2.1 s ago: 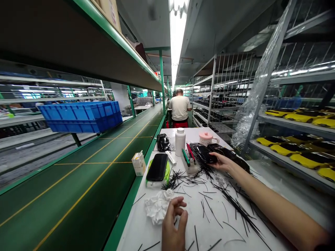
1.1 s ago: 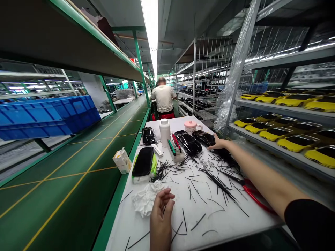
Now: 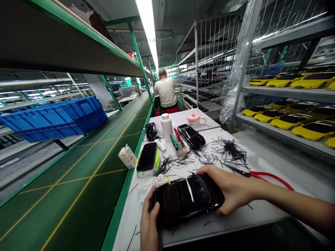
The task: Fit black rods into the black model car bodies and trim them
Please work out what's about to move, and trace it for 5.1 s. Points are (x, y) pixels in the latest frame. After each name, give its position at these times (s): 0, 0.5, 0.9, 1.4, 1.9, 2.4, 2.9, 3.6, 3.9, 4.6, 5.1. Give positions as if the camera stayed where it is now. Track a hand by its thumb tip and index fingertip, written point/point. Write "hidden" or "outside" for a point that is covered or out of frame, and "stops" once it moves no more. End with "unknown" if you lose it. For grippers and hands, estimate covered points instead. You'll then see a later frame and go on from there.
black model car body: (187, 199) (187, 199) (198, 193) (196, 195) (191, 190) stops
black tweezers: (223, 177) (223, 177) (223, 177) (223, 177) (223, 177) (223, 177) (223, 177) (239, 168) (224, 187) (209, 184) (199, 174)
left hand: (155, 198)/(154, 186) (161, 211)/(157, 199) (180, 175)/(181, 172) (193, 172)/(186, 177) (195, 171)/(185, 174) (193, 174)/(183, 171) (173, 157)/(174, 155) (178, 162)/(178, 162) (175, 161)/(175, 162) (176, 164)/(176, 164) (173, 164)/(174, 164)
right hand: (221, 214)/(196, 178) (204, 215)/(188, 186) (215, 201)/(205, 183) (214, 190)/(207, 173) (216, 198)/(206, 181) (218, 196)/(209, 181) (218, 199)/(210, 182) (235, 176)/(229, 162) (205, 199)/(204, 198) (193, 193)/(197, 196) (192, 196)/(194, 196)

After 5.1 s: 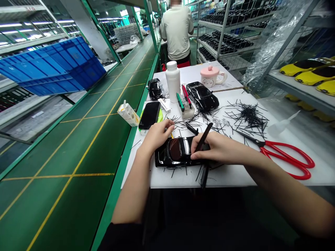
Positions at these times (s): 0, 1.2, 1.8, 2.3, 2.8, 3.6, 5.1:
black tweezers: (203, 138) (238, 145) stops
left hand: (173, 126)/(175, 125) (183, 160)/(183, 165) (181, 161)/(182, 166) (179, 162)/(180, 168) (180, 162)/(181, 168) (200, 160)/(194, 165) (203, 163)/(196, 168)
right hand: (191, 157)/(193, 158) (236, 135)/(243, 140) (209, 123)/(212, 123) (206, 125)/(210, 124) (207, 125)/(211, 124) (207, 159)/(210, 160) (209, 159)/(210, 163)

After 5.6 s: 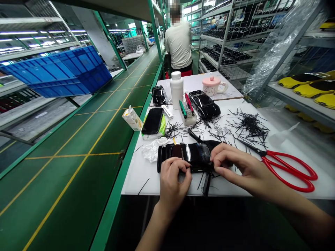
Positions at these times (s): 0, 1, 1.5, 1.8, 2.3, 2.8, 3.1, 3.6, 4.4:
thin black rod: (199, 166) (192, 165) (192, 167) (194, 169) (198, 172) (198, 170) (198, 170) (199, 171) (202, 170)
left hand: (187, 168)/(185, 174) (188, 168)/(188, 176) (189, 168)/(188, 176) (187, 168)/(186, 172) (189, 168)/(186, 170) (189, 167)/(187, 169) (190, 167)/(187, 169) (189, 167)/(187, 168) (197, 172)/(196, 179)
right hand: (215, 168)/(218, 174) (202, 165)/(193, 164) (196, 166)/(191, 168) (201, 169)/(195, 172) (206, 170)/(203, 174) (208, 167)/(209, 172) (208, 166)/(208, 171) (209, 166)/(207, 172) (205, 169)/(204, 173)

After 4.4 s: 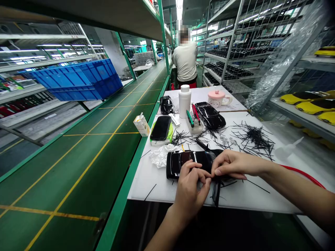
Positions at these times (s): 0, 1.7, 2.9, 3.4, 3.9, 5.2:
red-handled scissors: (298, 173) (250, 191) hidden (277, 173) stops
translucent glue bottle: (284, 151) (284, 151) (284, 151) (286, 148) (253, 177) (223, 181)
thin black rod: (211, 177) (203, 174) (202, 174) (202, 173) (197, 175) (199, 176)
left hand: (206, 179)/(205, 184) (194, 176)/(195, 190) (194, 176)/(195, 189) (195, 173)/(195, 188) (190, 177)/(190, 190) (191, 179)/(191, 193)
right hand: (214, 176)/(212, 181) (253, 201)/(239, 182) unknown

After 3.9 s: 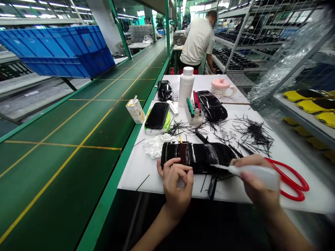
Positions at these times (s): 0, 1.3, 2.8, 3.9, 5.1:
translucent glue bottle: (258, 176) (218, 178) (220, 179) (293, 142) (289, 150)
thin black rod: (194, 169) (195, 171) (196, 171) (193, 169) (212, 167)
left hand: (186, 171)/(186, 185) (187, 173)/(187, 188) (187, 173)/(186, 187) (185, 171)/(184, 186) (199, 168)/(199, 185)
right hand: (238, 170)/(235, 169) (212, 173)/(209, 176) (213, 174)/(211, 177) (281, 144)/(282, 136) (236, 168)/(233, 162)

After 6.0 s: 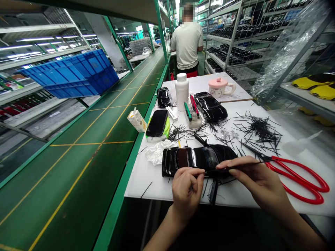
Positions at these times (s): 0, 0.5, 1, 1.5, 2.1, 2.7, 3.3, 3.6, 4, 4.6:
black tweezers: (243, 165) (237, 166) (234, 173) (234, 173) (236, 173) (234, 174) (223, 176) (222, 173) (228, 173) (231, 174)
thin black rod: (208, 172) (207, 175) (207, 175) (206, 176) (206, 176) (206, 176) (203, 175) stops
left hand: (199, 174)/(198, 191) (192, 175)/(192, 181) (195, 171)/(194, 174) (195, 172)/(194, 175) (195, 172)/(193, 176) (195, 172)/(194, 176) (195, 172)/(193, 177) stops
right hand: (230, 171)/(227, 167) (226, 174)/(219, 172) (224, 177)/(217, 174) (224, 179)/(216, 173) (224, 178)/(215, 173) (223, 179)/(214, 174) (213, 178)/(205, 178) (212, 177)/(207, 177) (215, 176)/(211, 174) (217, 177)/(212, 174)

